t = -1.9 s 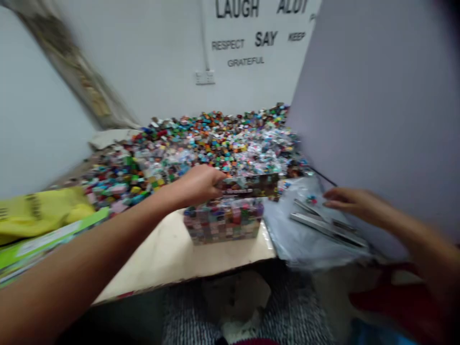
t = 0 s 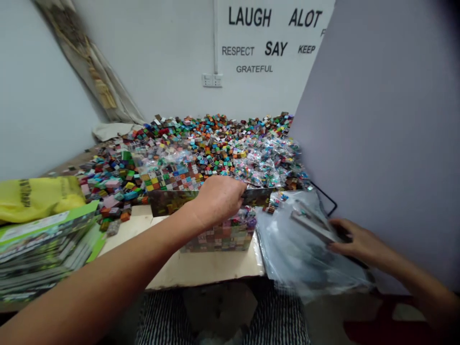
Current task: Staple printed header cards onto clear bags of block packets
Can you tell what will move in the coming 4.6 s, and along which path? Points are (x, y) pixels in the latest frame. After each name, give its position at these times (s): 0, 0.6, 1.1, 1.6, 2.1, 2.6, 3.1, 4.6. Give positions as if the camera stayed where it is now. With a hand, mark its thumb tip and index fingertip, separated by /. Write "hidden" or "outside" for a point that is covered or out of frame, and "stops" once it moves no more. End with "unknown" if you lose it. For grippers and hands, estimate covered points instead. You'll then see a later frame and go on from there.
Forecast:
large gray plier stapler: (325, 231) (329, 133) (275, 161) (264, 172) (262, 166) (263, 169) (264, 170) (349, 156)
right hand: (329, 244)/(325, 226) (300, 158)/(290, 131) (261, 183)/(258, 160) (253, 174)/(258, 177) (247, 167)/(254, 174) (255, 173)/(250, 158) (252, 160)/(259, 156) (308, 163)/(318, 116)

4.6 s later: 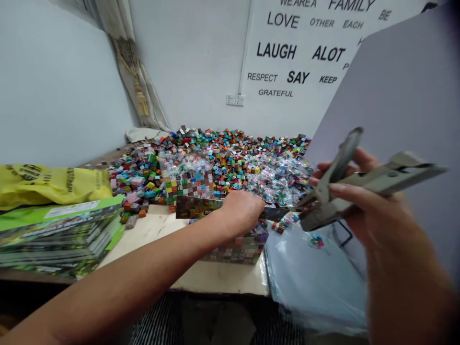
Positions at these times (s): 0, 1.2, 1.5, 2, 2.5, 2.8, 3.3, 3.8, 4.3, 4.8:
clear bag of colorful blocks: (237, 245) (222, 246) (218, 248) (217, 247) (217, 248) (215, 250) (214, 247) (207, 248) (196, 252) (194, 253)
printed Module World header card: (219, 208) (224, 212) (225, 213) (222, 212) (222, 214) (221, 214) (226, 211) (198, 211) (186, 212) (187, 214)
large gray plier stapler: (363, 187) (272, 184) (246, 187) (235, 188) (233, 185) (233, 185) (218, 183) (194, 181) (177, 189) (179, 190)
left hand: (251, 214)/(252, 215) (208, 212)/(213, 214) (209, 212)/(217, 212) (208, 211)/(214, 213) (210, 216)/(218, 213) (209, 214)/(217, 212) (199, 217)/(209, 202) (182, 222)/(186, 219) (179, 223)/(183, 217) (175, 221)/(185, 212)
right hand: (325, 187)/(337, 147) (250, 179)/(261, 143) (225, 181)/(233, 156) (213, 182)/(221, 161) (217, 170)/(228, 168) (215, 174)/(225, 169) unknown

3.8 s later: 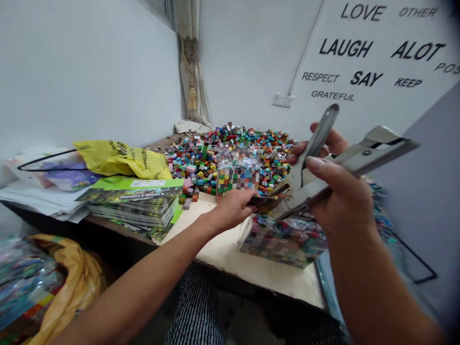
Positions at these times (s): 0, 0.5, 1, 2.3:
clear bag of colorful blocks: (282, 240) (271, 241) (266, 241) (289, 239)
printed Module World header card: (272, 203) (258, 201) (258, 204) (301, 207)
large gray plier stapler: (334, 172) (287, 178) (281, 179) (395, 289)
left hand: (254, 210)/(258, 208) (250, 211)/(256, 206) (247, 208)/(254, 202) (257, 198)/(257, 196)
right hand: (308, 163)/(314, 130) (268, 170)/(274, 151) (261, 169)/(271, 162) (377, 292)/(382, 268)

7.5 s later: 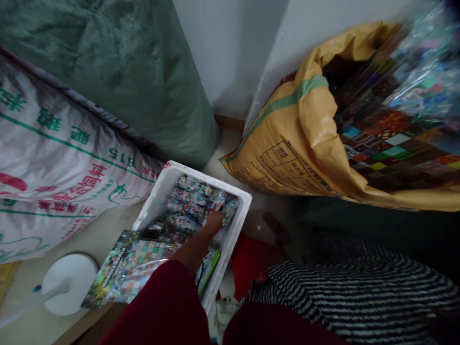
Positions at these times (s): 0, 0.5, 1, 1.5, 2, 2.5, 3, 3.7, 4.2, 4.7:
clear bag of block packets: (201, 206) (311, 294) hidden hidden hidden hidden hidden hidden hidden hidden

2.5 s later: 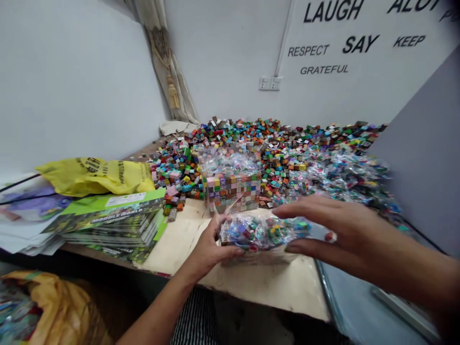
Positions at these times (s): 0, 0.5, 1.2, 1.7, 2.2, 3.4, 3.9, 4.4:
large gray plier stapler: (410, 314) (410, 314) (410, 314) (410, 314) (410, 314) (434, 327) (447, 312) outside
clear bag of block packets: (266, 236) (264, 245) (266, 241) (268, 249) (265, 248) (262, 241) (268, 245) (264, 250)
left hand: (244, 251)/(233, 221) (270, 238)/(268, 206) (258, 213)/(262, 215) (266, 222)/(265, 218) (255, 217)/(259, 219) (257, 214)/(258, 216) (260, 217)/(261, 218) (255, 217)/(255, 220)
right hand: (298, 240)/(285, 217) (279, 214)/(288, 219) (288, 205)/(284, 208) (274, 224)/(279, 217) (269, 213)/(267, 218) outside/(449, 335) unknown

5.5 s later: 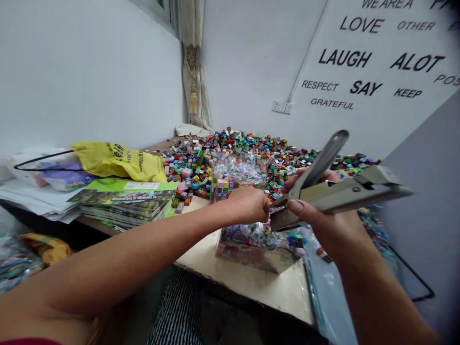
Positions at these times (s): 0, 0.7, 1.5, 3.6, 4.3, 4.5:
large gray plier stapler: (334, 195) (298, 195) (282, 192) hidden hidden hidden
clear bag of block packets: (259, 245) (254, 243) (249, 245) (161, 246) (161, 246) hidden
green-backed Module World header card: (126, 192) (126, 192) (126, 192) (140, 199) (175, 197) (217, 227)
left hand: (264, 220)/(265, 219) (256, 212)/(255, 214) (251, 208)/(249, 209) (119, 213)/(131, 208) (73, 215)/(73, 183) (118, 231)/(128, 204)
right hand: (285, 202)/(297, 180) (270, 194)/(273, 192) (258, 191)/(268, 189) (163, 190)/(167, 191) (191, 216)/(206, 180) (248, 248)/(244, 208)

